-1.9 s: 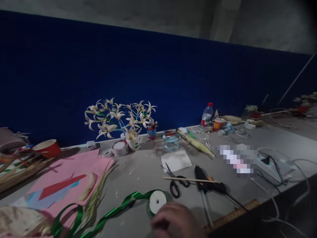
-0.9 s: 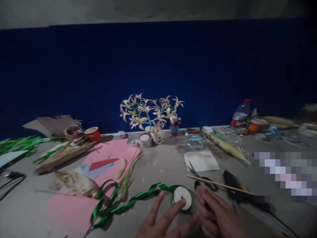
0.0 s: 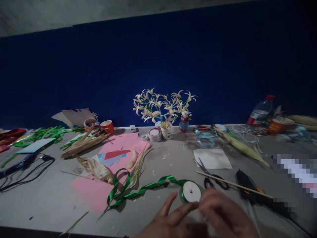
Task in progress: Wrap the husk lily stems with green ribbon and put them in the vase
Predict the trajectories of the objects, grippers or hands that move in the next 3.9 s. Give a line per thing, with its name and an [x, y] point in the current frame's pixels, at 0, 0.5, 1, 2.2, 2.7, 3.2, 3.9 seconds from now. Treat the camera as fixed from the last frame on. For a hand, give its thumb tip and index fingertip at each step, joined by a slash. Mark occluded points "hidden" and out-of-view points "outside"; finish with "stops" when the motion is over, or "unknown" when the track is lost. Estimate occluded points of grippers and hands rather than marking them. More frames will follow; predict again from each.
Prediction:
left hand: outside/[200, 230] [182, 237]/[189, 215] [178, 233]/[187, 231] [173, 229]/[177, 197] [175, 233]/[177, 200] [170, 228]/[178, 209] [183, 224]/[184, 231]

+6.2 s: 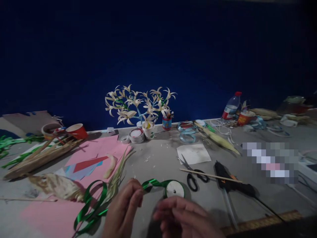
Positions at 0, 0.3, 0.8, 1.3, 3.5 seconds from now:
left hand: [138, 192]/[139, 209] [140, 187]/[138, 204] [162, 198]/[165, 198] [165, 196]/[172, 200] [152, 202]/[154, 211]
right hand: [171, 209]/[160, 207] [181, 183]/[175, 185] [173, 187]/[168, 186] [162, 201]/[153, 204] [160, 205]/[161, 221]

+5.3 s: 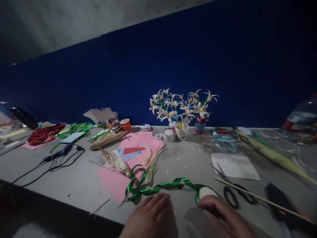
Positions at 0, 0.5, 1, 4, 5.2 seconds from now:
green ribbon spool: [207, 193] [207, 193] [207, 193] [210, 198] outside

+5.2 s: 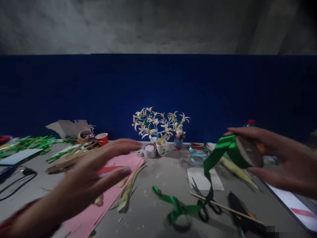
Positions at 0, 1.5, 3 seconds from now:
green ribbon spool: [244, 151] [213, 166] [180, 155]
right hand: [244, 161]/[233, 132] [212, 169]/[211, 155] [180, 156]/[180, 152]

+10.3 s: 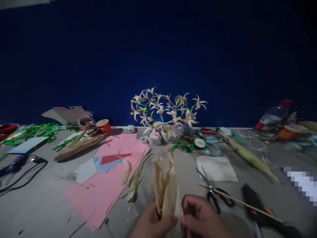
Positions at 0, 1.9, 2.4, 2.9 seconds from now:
dried corn husk bundle: [167, 193] hidden [92, 176] [92, 176]
thin corn husk strip: hidden [204, 191] [196, 192] [196, 197]
right hand: [178, 221]/[187, 218] [201, 191]/[204, 199] [191, 193]/[196, 201] [199, 197]/[197, 200]

